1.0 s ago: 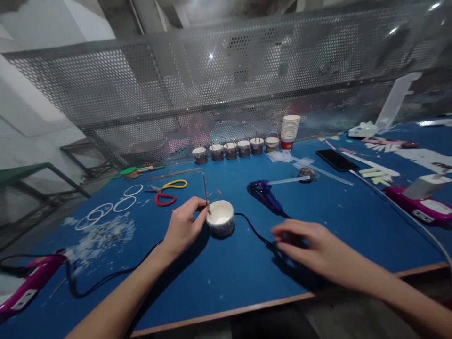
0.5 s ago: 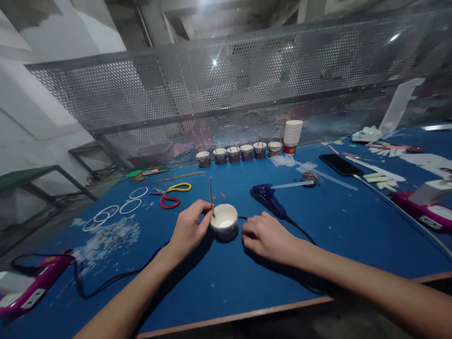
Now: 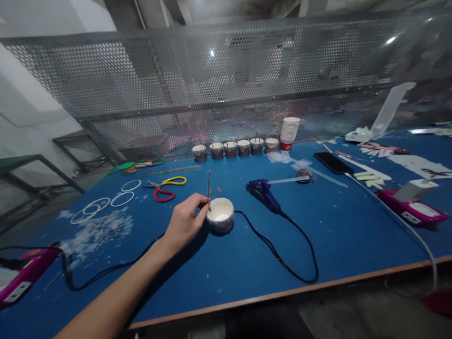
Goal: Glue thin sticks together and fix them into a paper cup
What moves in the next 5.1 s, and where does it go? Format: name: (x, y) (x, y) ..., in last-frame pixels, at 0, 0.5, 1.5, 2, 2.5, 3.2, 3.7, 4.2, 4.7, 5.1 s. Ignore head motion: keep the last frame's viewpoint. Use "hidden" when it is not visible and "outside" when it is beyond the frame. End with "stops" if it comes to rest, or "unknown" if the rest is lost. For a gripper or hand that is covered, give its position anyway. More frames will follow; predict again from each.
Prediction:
thin brown stick: (209, 191) (208, 191) (206, 193) (210, 192) (210, 196) (219, 194) (218, 193) (216, 193) (217, 193) (219, 197)

